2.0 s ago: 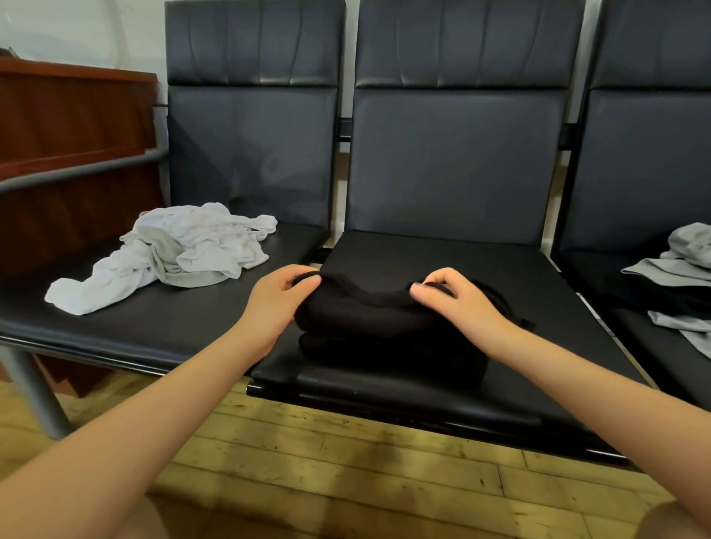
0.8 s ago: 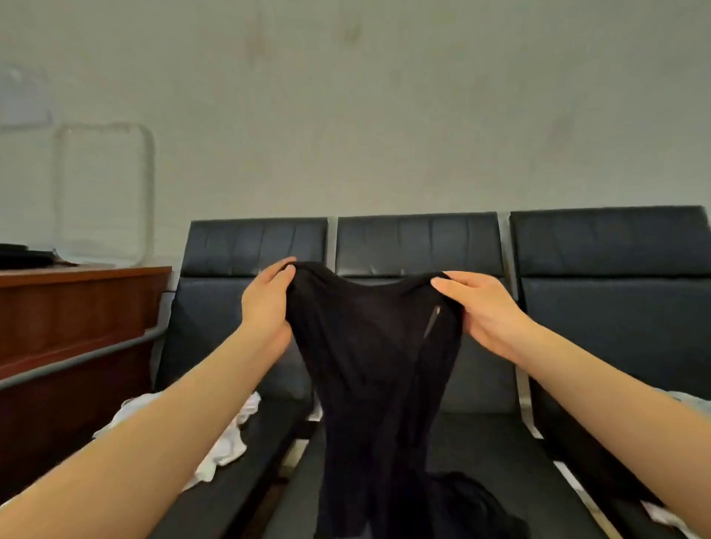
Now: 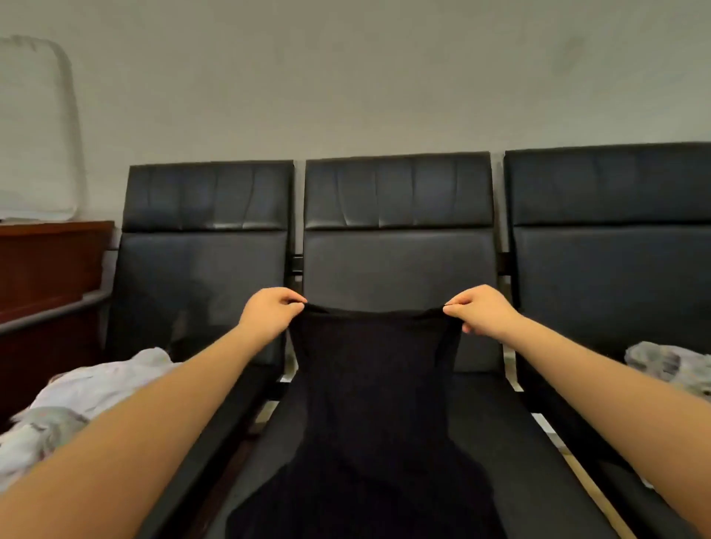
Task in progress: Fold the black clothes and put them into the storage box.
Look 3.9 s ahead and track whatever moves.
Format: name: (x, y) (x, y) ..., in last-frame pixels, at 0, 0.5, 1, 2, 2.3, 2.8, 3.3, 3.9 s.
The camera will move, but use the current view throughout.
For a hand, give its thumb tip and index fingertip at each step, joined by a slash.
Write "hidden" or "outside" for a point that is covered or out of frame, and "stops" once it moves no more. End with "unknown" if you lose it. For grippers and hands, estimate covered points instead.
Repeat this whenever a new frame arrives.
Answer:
black tank top: (375, 439) (384, 457) (381, 511) (381, 512) (376, 514) (382, 510) (387, 476) (374, 468)
left hand: (299, 305)/(306, 303) (335, 348)/(335, 339) (313, 451)/(307, 436) (283, 473)/(295, 440) (275, 454)/(286, 427) (278, 452)/(289, 437) (274, 406)/(280, 391) (290, 475)/(283, 455)
right hand: (446, 309)/(443, 315) (434, 351)/(436, 343) (443, 428)/(460, 453) (471, 443)/(480, 446) (500, 485)/(504, 485) (513, 463)/(514, 461) (527, 416)/(522, 404) (481, 455)/(488, 433)

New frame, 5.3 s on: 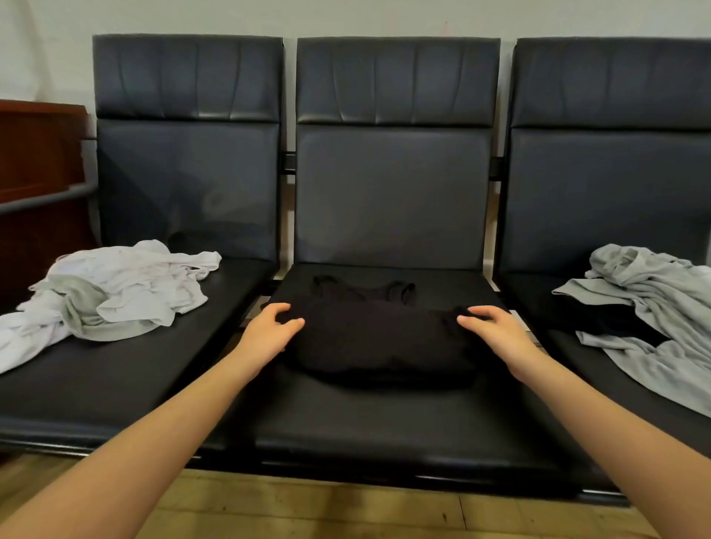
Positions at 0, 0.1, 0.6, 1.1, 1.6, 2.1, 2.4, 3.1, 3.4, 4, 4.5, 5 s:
black tank top: (380, 336) (383, 338) (394, 311) (388, 353) (382, 358) (387, 367) (390, 361) (381, 420) (372, 437) (377, 392) (376, 402) (356, 369)
left hand: (302, 319)/(291, 305) (316, 337)/(310, 312) (282, 246)/(295, 224) (315, 330)/(302, 303) (308, 340)/(318, 315) (277, 331)/(296, 309) (210, 263)/(226, 240) (284, 370)/(280, 380) (293, 365)/(286, 341) (290, 284)/(293, 282) (279, 319)/(287, 303) (313, 294)/(307, 288)
right hand: (457, 320)/(465, 311) (452, 337)/(456, 322) (499, 265)/(490, 251) (455, 337)/(463, 320) (452, 362)/(449, 337) (473, 342)/(465, 336) (536, 282)/(521, 272) (459, 373)/(476, 392) (426, 372)/(432, 358) (450, 278)/(452, 276) (446, 317)/(453, 319) (380, 293)/(384, 293)

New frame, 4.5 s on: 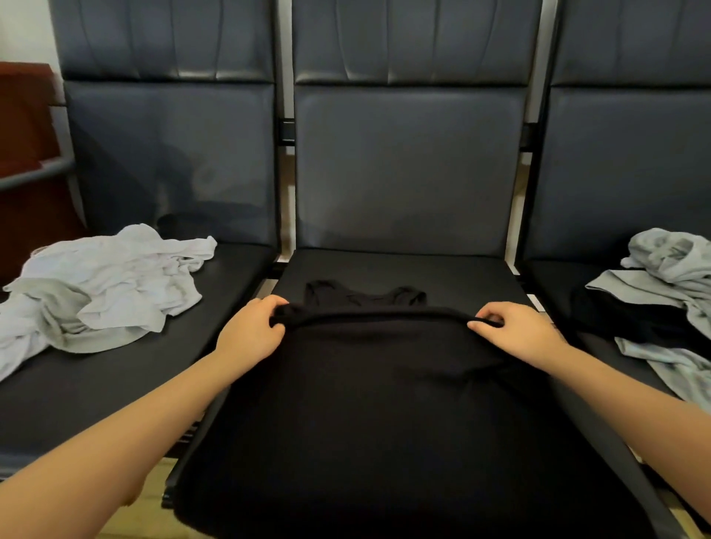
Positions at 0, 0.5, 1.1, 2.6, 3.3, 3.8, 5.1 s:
black tank top: (389, 417) (366, 372) (376, 341) (386, 424) (390, 389) (394, 357) (398, 378)
left hand: (280, 323)/(289, 304) (318, 288)/(311, 281) (309, 173)/(312, 169) (271, 328)/(266, 303) (281, 273)/(289, 269) (309, 255)/(311, 248) (355, 434)/(366, 418)
right hand: (469, 321)/(475, 323) (392, 288)/(397, 287) (427, 178)/(427, 178) (458, 321)/(467, 317) (487, 275)/(481, 273) (475, 258)/(478, 247) (417, 425)/(405, 426)

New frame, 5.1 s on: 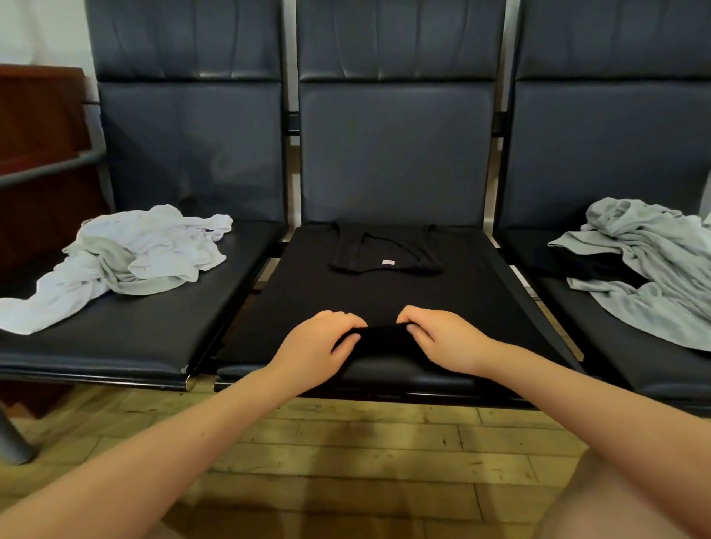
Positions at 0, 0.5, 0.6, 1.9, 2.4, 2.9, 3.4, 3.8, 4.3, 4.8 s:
black tank top: (389, 295) (400, 285) (400, 287) (392, 295) (383, 295) (395, 293) (386, 286) (386, 290) (391, 301) (376, 302)
left hand: (358, 334)/(366, 325) (326, 314)/(337, 303) (315, 316)/(326, 310) (268, 242)/(280, 238) (273, 245)/(289, 236) (305, 251)/(313, 245) (379, 308)/(382, 285) (374, 315)/(379, 294) (374, 317)/(381, 306) (342, 304)/(343, 288)
right hand: (404, 328)/(395, 330) (469, 306)/(463, 307) (481, 303)/(476, 304) (511, 236)/(506, 236) (486, 251)/(487, 247) (486, 257)/(500, 248) (492, 295)/(501, 282) (516, 270)/(515, 255) (512, 293)/(524, 283) (494, 289)/(487, 280)

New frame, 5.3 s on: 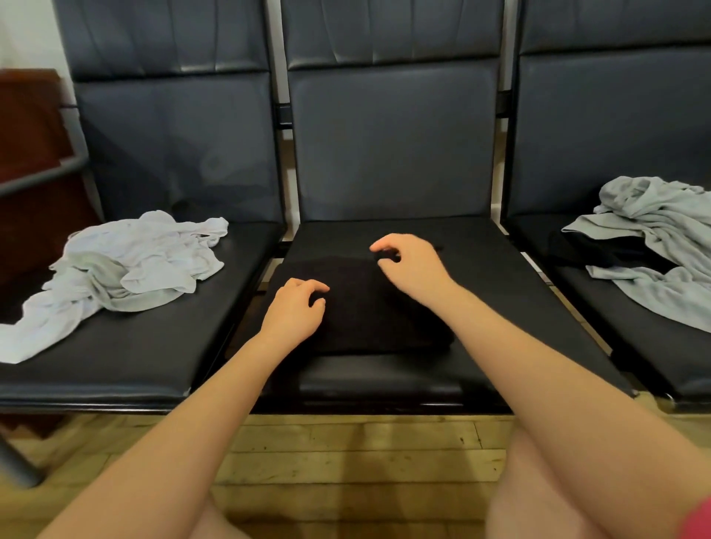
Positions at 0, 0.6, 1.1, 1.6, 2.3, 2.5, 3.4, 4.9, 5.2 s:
black tank top: (350, 309) (361, 309) (367, 307) (376, 304) (381, 313) (383, 310) (348, 318) (289, 281) (28, 395)
left hand: (322, 297)/(328, 285) (366, 284)/(347, 260) (355, 289)/(355, 259) (402, 305)/(397, 284) (337, 263)/(343, 269) (369, 282)/(352, 269) (311, 281)/(302, 263) (219, 238)/(207, 206) outside
right hand: (381, 261)/(371, 246) (439, 278)/(434, 280) (401, 291)/(419, 266) (440, 290)/(447, 269) (378, 246)/(380, 231) (403, 269)/(392, 265) (368, 312)/(354, 283) (345, 237)/(339, 221) (109, 300)/(104, 279)

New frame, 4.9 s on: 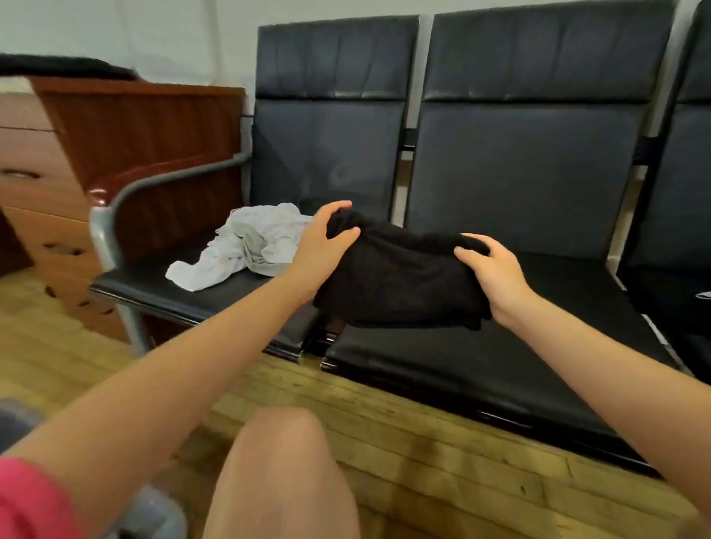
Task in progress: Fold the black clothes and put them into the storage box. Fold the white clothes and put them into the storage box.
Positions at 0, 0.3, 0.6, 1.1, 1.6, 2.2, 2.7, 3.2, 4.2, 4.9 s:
black tank top: (400, 276) (224, 307) (61, 447) outside outside outside hidden hidden hidden hidden
white garment: (280, 226) (280, 226) (280, 226) (280, 226) (280, 226) (280, 226) (289, 242) (303, 217) (506, 320) (513, 349)
left hand: (357, 229)/(353, 204) (159, 269)/(157, 252) (3, 417)/(6, 403) outside outside (166, 276)/(171, 265) (253, 244)/(245, 222) (250, 242)/(247, 238) (451, 276)/(457, 267) (498, 334)/(483, 289)
right hand: (456, 249)/(454, 234) (274, 258)/(273, 243) (137, 372)/(142, 352) (16, 521)/(25, 480) (24, 516)/(33, 491) (245, 260)/(244, 259) (265, 213)/(269, 213) (301, 152)/(303, 156) (564, 231)/(557, 225) (525, 307)/(523, 282)

